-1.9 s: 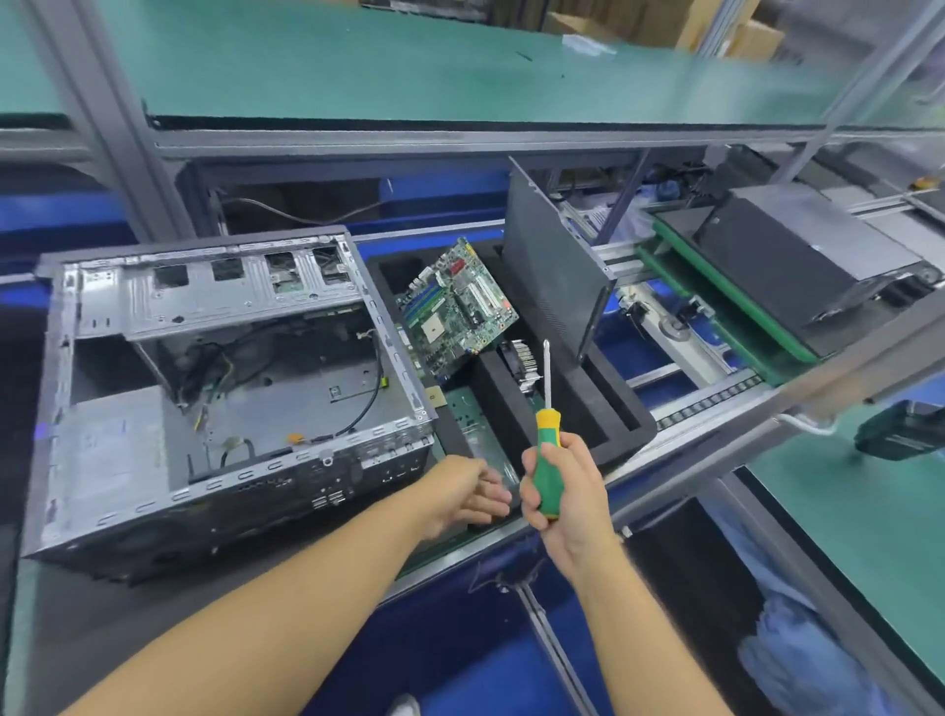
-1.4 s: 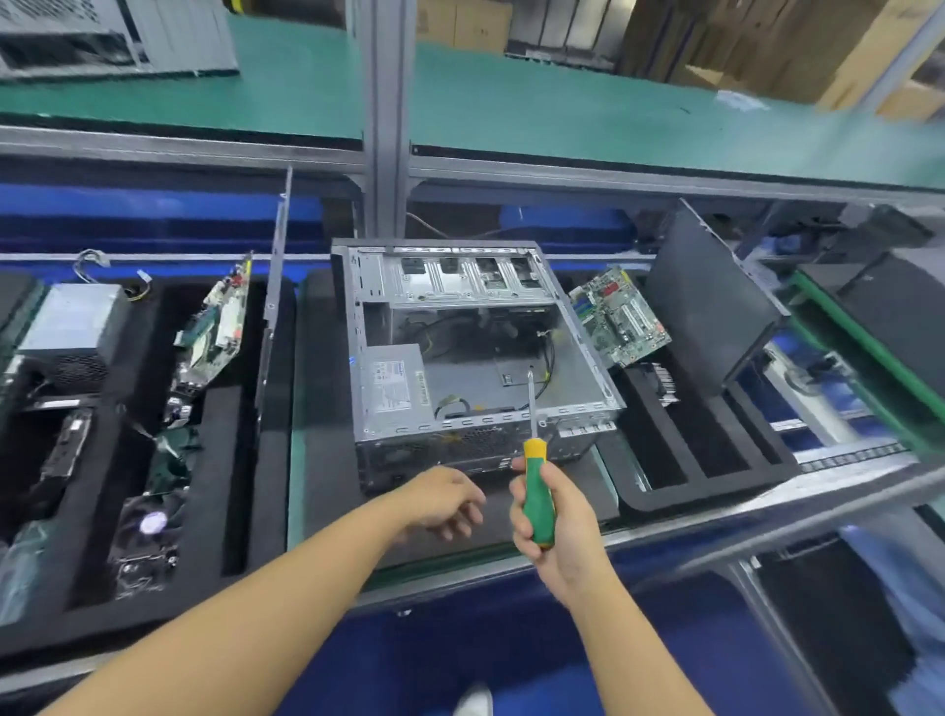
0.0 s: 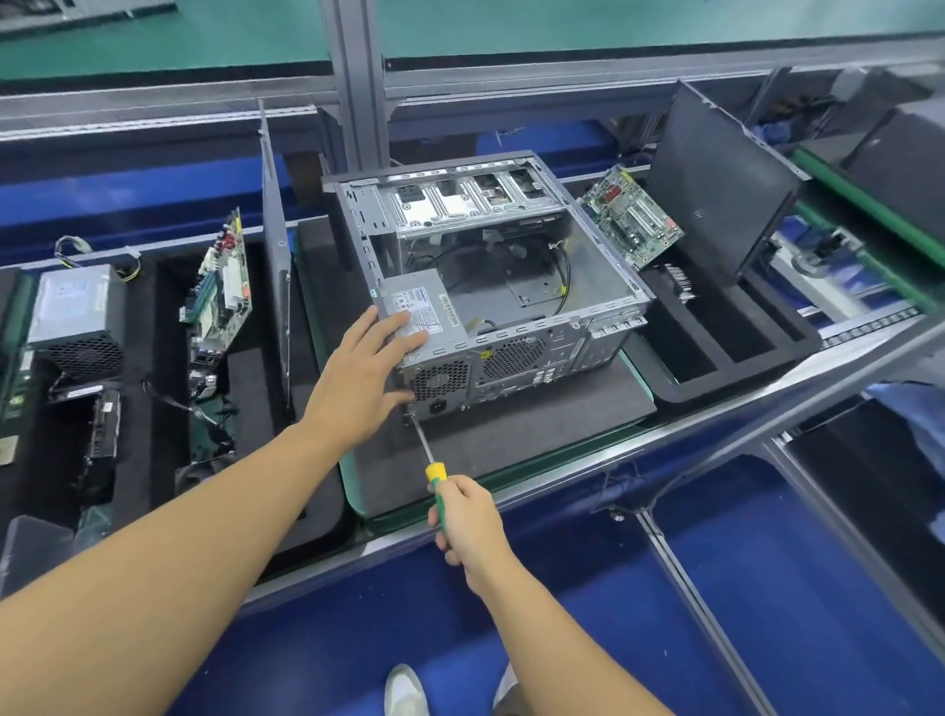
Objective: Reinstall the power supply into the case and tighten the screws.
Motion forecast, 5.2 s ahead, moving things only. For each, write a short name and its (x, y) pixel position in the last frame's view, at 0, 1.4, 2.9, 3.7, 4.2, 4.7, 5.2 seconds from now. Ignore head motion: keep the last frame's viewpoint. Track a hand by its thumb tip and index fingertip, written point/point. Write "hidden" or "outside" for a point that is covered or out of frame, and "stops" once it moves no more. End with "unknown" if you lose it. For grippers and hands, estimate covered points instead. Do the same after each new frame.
left hand: (411, 396)/(417, 332) (411, 393)/(418, 334) (427, 439)/(411, 475) (461, 477)/(451, 488) stops
right hand: (443, 487)/(429, 495) (432, 487)/(428, 496) (438, 496)/(445, 492) (436, 512)/(443, 523) (439, 518)/(457, 515) (442, 514)/(443, 518) (449, 516)/(449, 516)

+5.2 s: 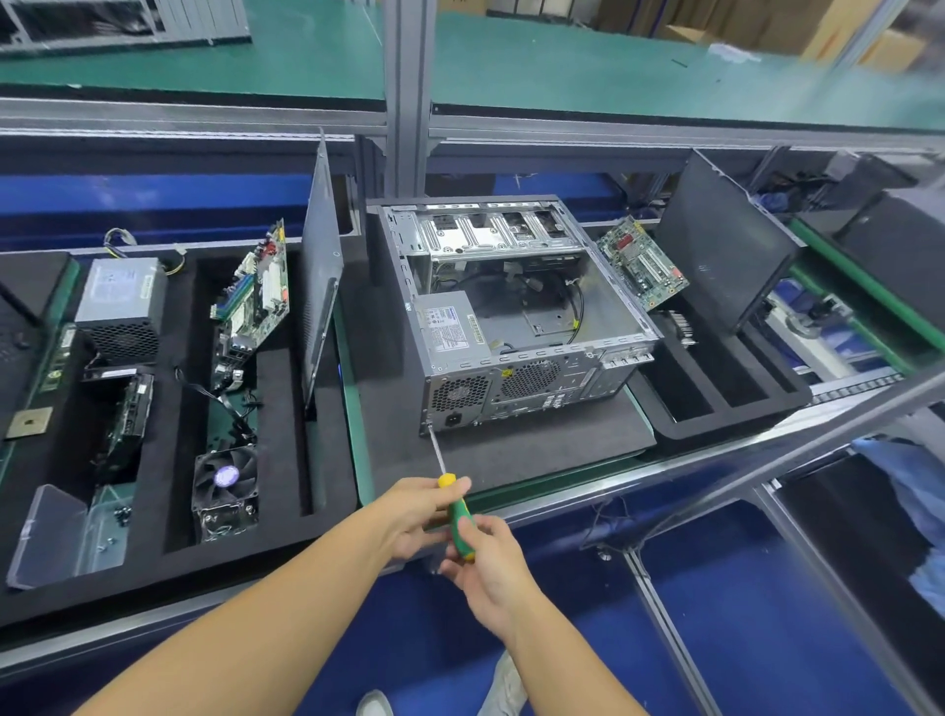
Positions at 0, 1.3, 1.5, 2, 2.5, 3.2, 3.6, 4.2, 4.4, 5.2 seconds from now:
green and yellow screwdriver: (449, 486) (449, 487) (451, 485) (457, 483) (497, 473) (474, 451) (472, 452) (462, 454) (470, 449) (470, 445)
left hand: (469, 488)/(465, 497) (459, 491)/(457, 485) (426, 453)/(430, 452) (440, 425)/(438, 432) (409, 472)/(421, 449) (433, 412)/(457, 416) (454, 395)/(460, 407) (461, 395)/(469, 416) (463, 407)/(467, 429) (480, 442)/(487, 456)
right hand: (458, 523)/(456, 524) (468, 497)/(445, 518) (462, 506)/(456, 512) (467, 508)/(467, 507) (502, 504)/(503, 503) (483, 478)/(473, 457) (482, 478)/(471, 456) (466, 479)/(443, 485) (472, 480)/(473, 484) (462, 486)/(487, 490)

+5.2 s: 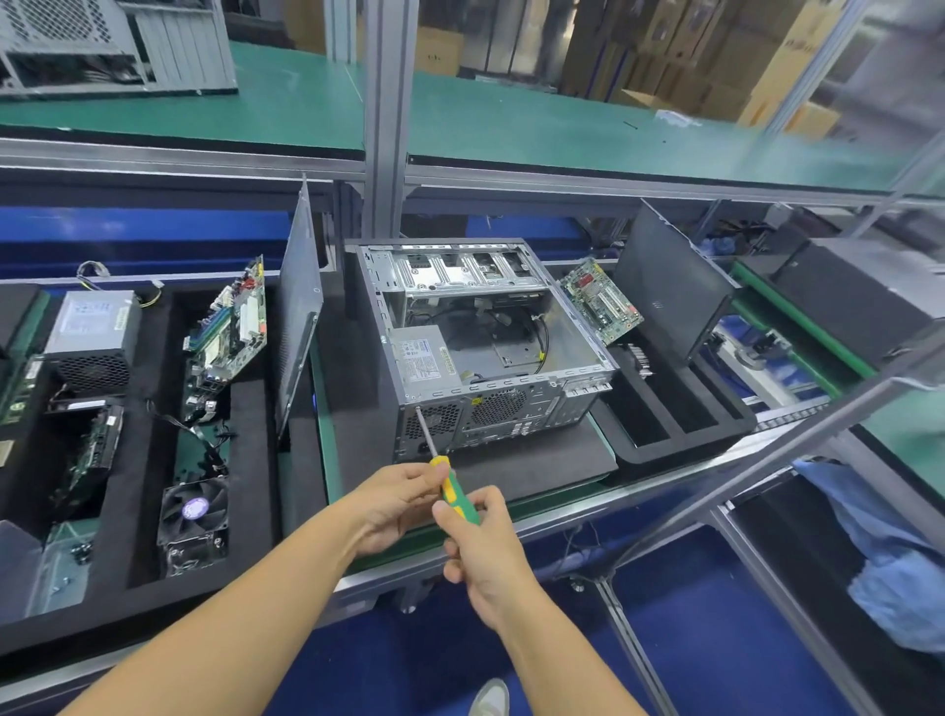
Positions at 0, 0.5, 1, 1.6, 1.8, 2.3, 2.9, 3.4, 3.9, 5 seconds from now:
left hand: (450, 466)/(458, 480) (453, 468)/(452, 480) (450, 465)/(457, 476) (455, 469)/(461, 484) (460, 474)/(458, 488) (463, 472)/(458, 485) (455, 468)/(454, 482) (455, 468)/(460, 478) (425, 428)/(440, 437) (426, 405)/(433, 418)
right hand: (434, 509)/(457, 512) (436, 499)/(448, 517) (452, 496)/(448, 506) (449, 497)/(455, 512) (442, 497)/(451, 508) (449, 506)/(455, 516) (440, 515)/(459, 512) (445, 507)/(458, 506) (450, 503)/(465, 499) (449, 495)/(450, 492)

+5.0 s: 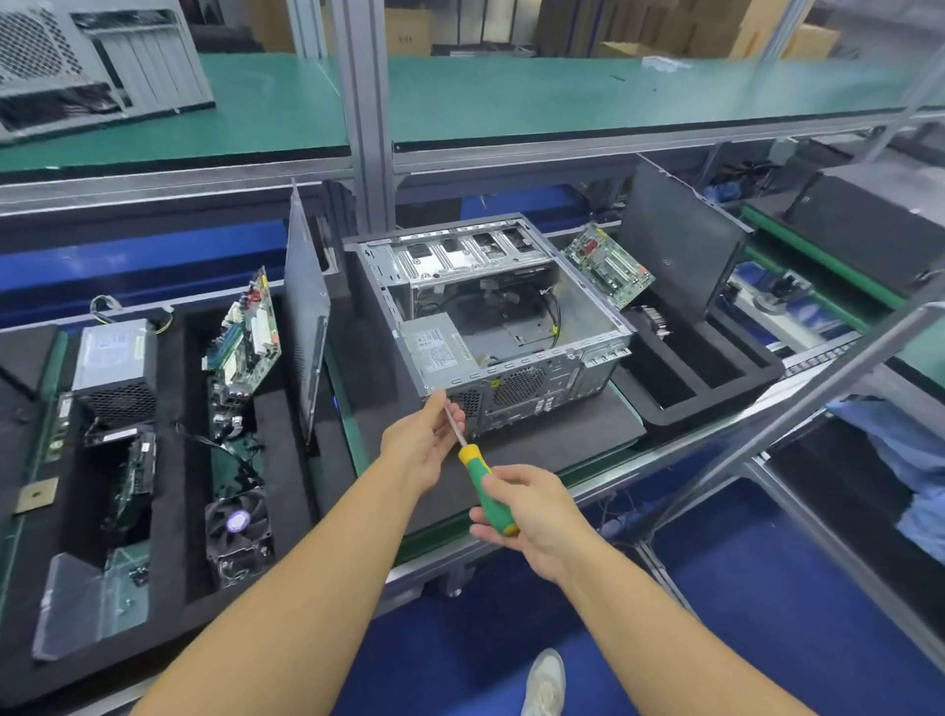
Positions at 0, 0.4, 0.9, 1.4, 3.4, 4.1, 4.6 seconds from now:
green and yellow screwdriver: (472, 459) (467, 461) (468, 463) (477, 463) (734, 363) (575, 460) (501, 486)
left hand: (446, 393)/(454, 405) (437, 389)/(451, 404) (437, 407)/(452, 405) (440, 401)/(454, 406) (669, 357)/(672, 356) (500, 379)/(509, 344) (453, 411)/(471, 342)
right hand: (481, 478)/(482, 476) (485, 473)/(461, 501) (488, 470)/(465, 496) (475, 494)/(488, 481) (731, 381)/(729, 381) (572, 473)/(555, 472) (504, 488)/(497, 509)

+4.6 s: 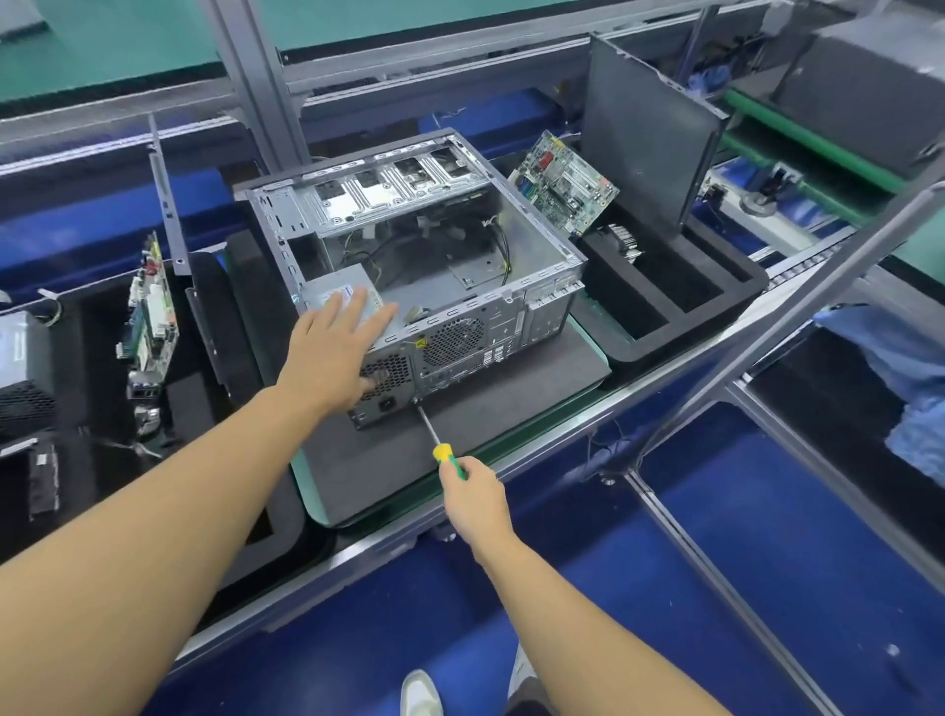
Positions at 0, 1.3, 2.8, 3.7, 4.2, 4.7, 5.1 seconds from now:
green and yellow screwdriver: (444, 455) (444, 454) (438, 475) stops
left hand: (379, 379)/(389, 296) (387, 377)/(401, 310) (414, 363)/(413, 323) (411, 354)/(410, 333) stops
right hand: (448, 456)/(443, 480) (445, 461)/(450, 475) (441, 477)/(429, 498) (451, 487)/(434, 508) (428, 498)/(446, 492) (433, 506)/(449, 496) (450, 502)/(448, 495)

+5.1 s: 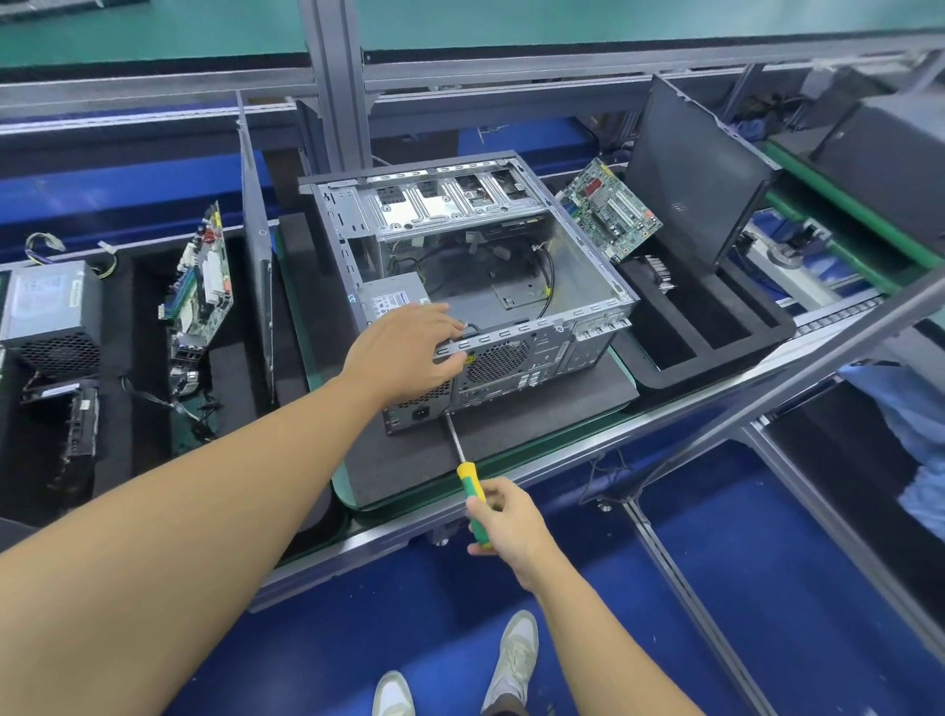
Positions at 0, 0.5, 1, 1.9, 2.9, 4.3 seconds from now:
left hand: (462, 350)/(458, 331) (463, 350)/(459, 332) (462, 350)/(459, 332) (453, 360)/(434, 312) (418, 364)/(432, 360) (455, 420)/(446, 425)
right hand: (475, 500)/(473, 493) (480, 499)/(481, 498) (481, 499)/(480, 505) (470, 500)/(469, 497) (474, 503)/(465, 496) (480, 503)/(492, 488)

